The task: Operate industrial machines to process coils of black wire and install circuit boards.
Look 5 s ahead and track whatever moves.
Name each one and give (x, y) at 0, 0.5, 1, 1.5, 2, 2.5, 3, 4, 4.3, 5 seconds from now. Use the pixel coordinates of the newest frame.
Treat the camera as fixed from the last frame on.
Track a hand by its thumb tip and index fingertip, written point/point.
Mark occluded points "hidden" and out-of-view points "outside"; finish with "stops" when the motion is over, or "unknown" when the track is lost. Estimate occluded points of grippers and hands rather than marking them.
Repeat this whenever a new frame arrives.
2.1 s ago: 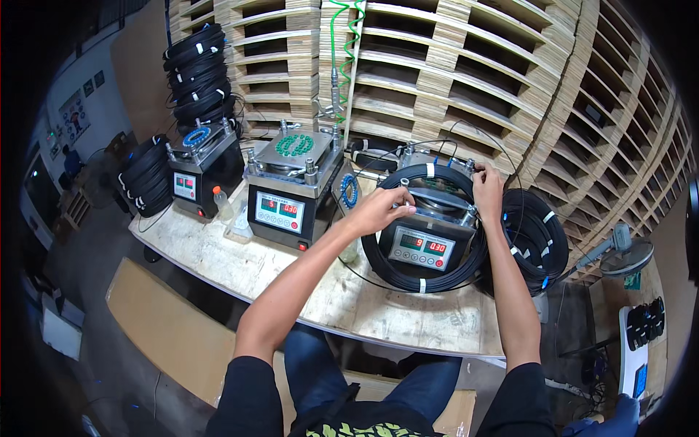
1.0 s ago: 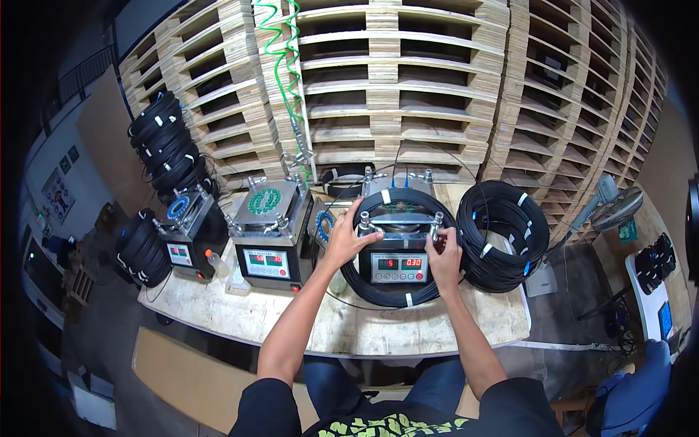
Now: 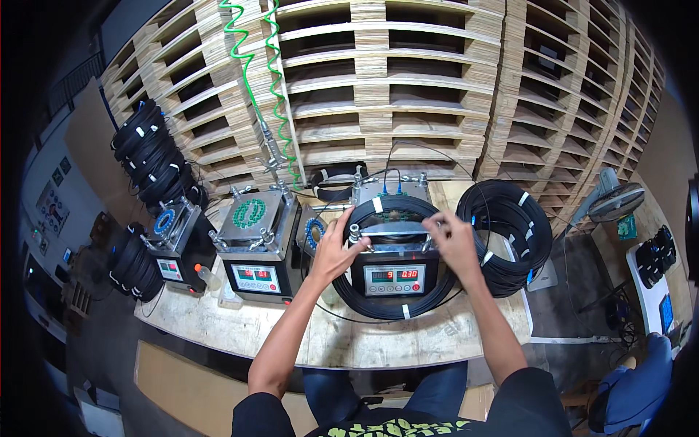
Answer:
left hand: (369, 241)/(350, 206) (352, 212)/(356, 205) (367, 190)/(364, 189) (384, 196)/(381, 187) (386, 188)/(381, 185) (370, 204)/(379, 190) (321, 213)/(323, 216) (316, 249)/(318, 238) (323, 254)/(322, 239) (346, 272)/(338, 260)
right hand: (425, 225)/(434, 227) (396, 194)/(398, 185) (401, 184)/(407, 181) (407, 187)/(413, 184) (405, 188)/(408, 182) (427, 158)/(411, 145) (446, 180)/(439, 174) (460, 214)/(454, 206) (459, 228)/(453, 220) (446, 242)/(451, 231)

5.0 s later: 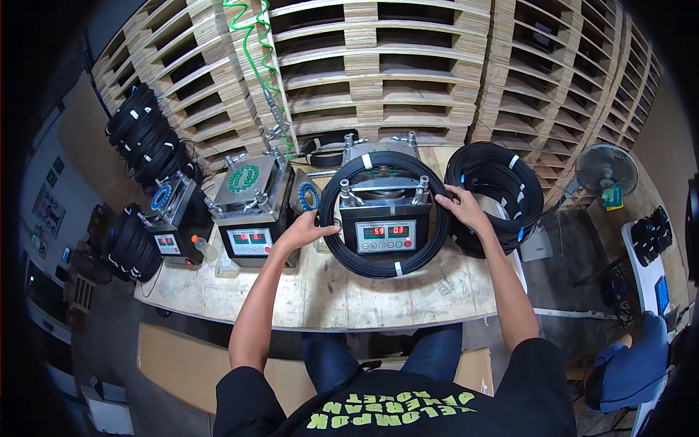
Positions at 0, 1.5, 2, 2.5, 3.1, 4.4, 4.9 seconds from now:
black cable coil with white tape: (383, 214) (384, 251) (383, 304) (383, 319) stops
square metal plate with green sockets: (382, 165) (382, 165) (382, 165) (382, 165) (382, 165) (353, 141) (345, 130)
left hand: (339, 230)/(331, 220) (329, 268)/(318, 257) (334, 298)/(322, 297) (343, 309)/(331, 295) (330, 179)/(332, 178) (341, 162)/(339, 164) (338, 159)/(332, 170)
right hand: (436, 199)/(441, 190) (448, 259)/(451, 237) (440, 295)/(445, 296) (430, 304)/(437, 300) (435, 165)/(430, 169) (370, 113)/(374, 115) (406, 146)/(407, 142)

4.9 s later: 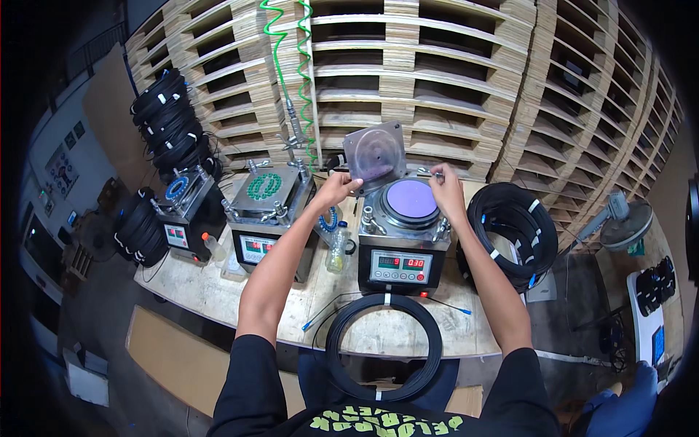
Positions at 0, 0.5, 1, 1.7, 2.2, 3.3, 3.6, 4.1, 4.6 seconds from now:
metal air gun on green hose: (295, 129) (295, 124) (302, 105) (426, 176) (447, 170) (401, 158) (406, 157) (451, 158) (475, 176)
left hand: (363, 182)/(355, 191) (309, 123)/(308, 109) (307, 80)/(310, 74) (403, 123)/(415, 115) (317, 128)/(319, 114) (344, 169)/(339, 159) (358, 172)/(342, 157) (397, 214)/(420, 194) (397, 214)/(416, 211)
right hand: (433, 179)/(434, 175) (432, 179)/(434, 172) (426, 180)/(428, 167) (417, 180)/(404, 164) (438, 177)/(434, 163) (396, 151)/(403, 138) (401, 158)/(405, 147) (440, 165)/(443, 145) (456, 180)/(458, 165)

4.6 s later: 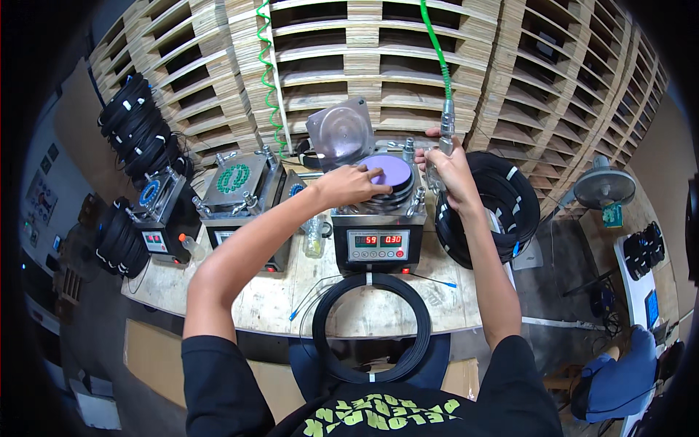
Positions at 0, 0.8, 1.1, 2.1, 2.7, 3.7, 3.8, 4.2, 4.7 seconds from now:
metal air gun on green hose: (444, 144) (402, 158) (423, 139) (442, 138) (289, 108) (256, 122) stops
purple polishing disc: (386, 170) (367, 145) (384, 154) (387, 172) (381, 174) stops
clear bottle with blue cap: (313, 237) (313, 237) (313, 237) (313, 237) (313, 237) (313, 237) (313, 237) (302, 232) (340, 135)
left hand: (369, 191)/(389, 187) (365, 176)/(363, 141) (367, 181)/(384, 151) (382, 192)/(389, 180) (284, 83)/(290, 83) (313, 183)/(306, 170) (319, 219)/(313, 204) (322, 239)/(305, 229) (360, 166)/(334, 151)
right hand: (427, 151)/(428, 135) (387, 162)/(394, 147) (408, 145)/(416, 130) (425, 143)/(430, 133) (396, 156)/(392, 152) (415, 165)/(403, 153) (415, 165)/(403, 153) (414, 165)/(403, 153) (378, 159)/(383, 133)

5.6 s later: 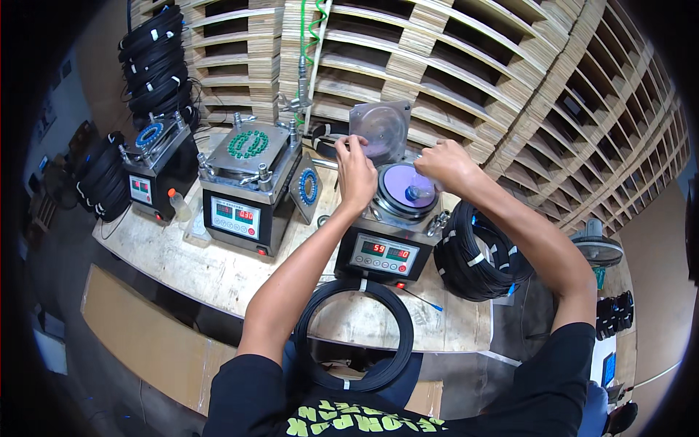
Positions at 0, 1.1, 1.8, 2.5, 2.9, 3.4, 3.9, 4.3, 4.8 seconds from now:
square metal plate with green sockets: (380, 130) (380, 130) (380, 130) (380, 130) (380, 130) (385, 130) (445, 154) (427, 155) (412, 175)
clear bottle with blue cap: (424, 184) (413, 165) (437, 166) (309, 220) (307, 237) (317, 245) stops
left hand: (364, 159)/(361, 143) (361, 163)/(358, 146) (371, 147)/(365, 132) (319, 223)/(297, 204) (321, 233)/(297, 207) (358, 156)/(356, 155) (381, 163)/(400, 140) (379, 145)/(372, 132) (373, 169)/(369, 155)
right hand: (438, 173)/(435, 174) (425, 166)/(422, 155) (427, 181)/(437, 155) (428, 173)/(431, 157) (430, 174)/(431, 160) (430, 174)/(431, 164) (444, 148)/(445, 147) (444, 156)/(441, 147) (424, 178)/(430, 167)

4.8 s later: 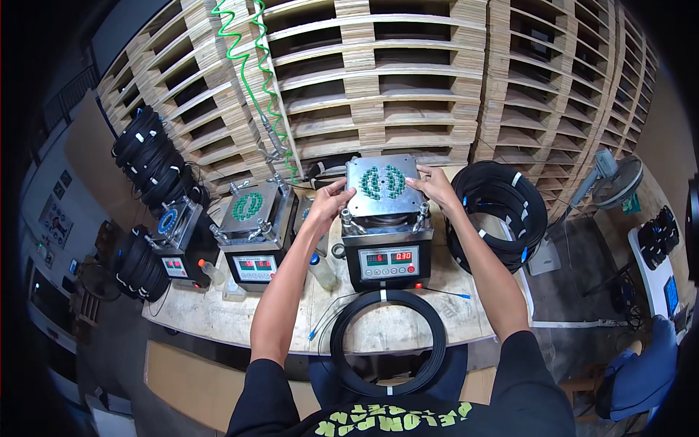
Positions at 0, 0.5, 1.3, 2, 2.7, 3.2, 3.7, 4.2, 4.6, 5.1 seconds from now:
left hand: (355, 191)/(350, 179) (357, 196)/(350, 187) (344, 155)/(341, 154) (343, 210)/(332, 186) (364, 218)/(340, 194) (361, 227)/(331, 200) (343, 296)/(342, 285) (347, 300)/(348, 299) (360, 318)/(345, 301) (357, 316)/(343, 302)
right hand: (406, 180)/(410, 168) (408, 184)/(415, 173) (415, 152)/(410, 146) (431, 199)/(434, 176) (413, 216)/(424, 191) (416, 217)/(428, 194) (437, 287)/(437, 280) (446, 298)/(444, 294) (424, 293)/(431, 295) (415, 309)/(430, 294)

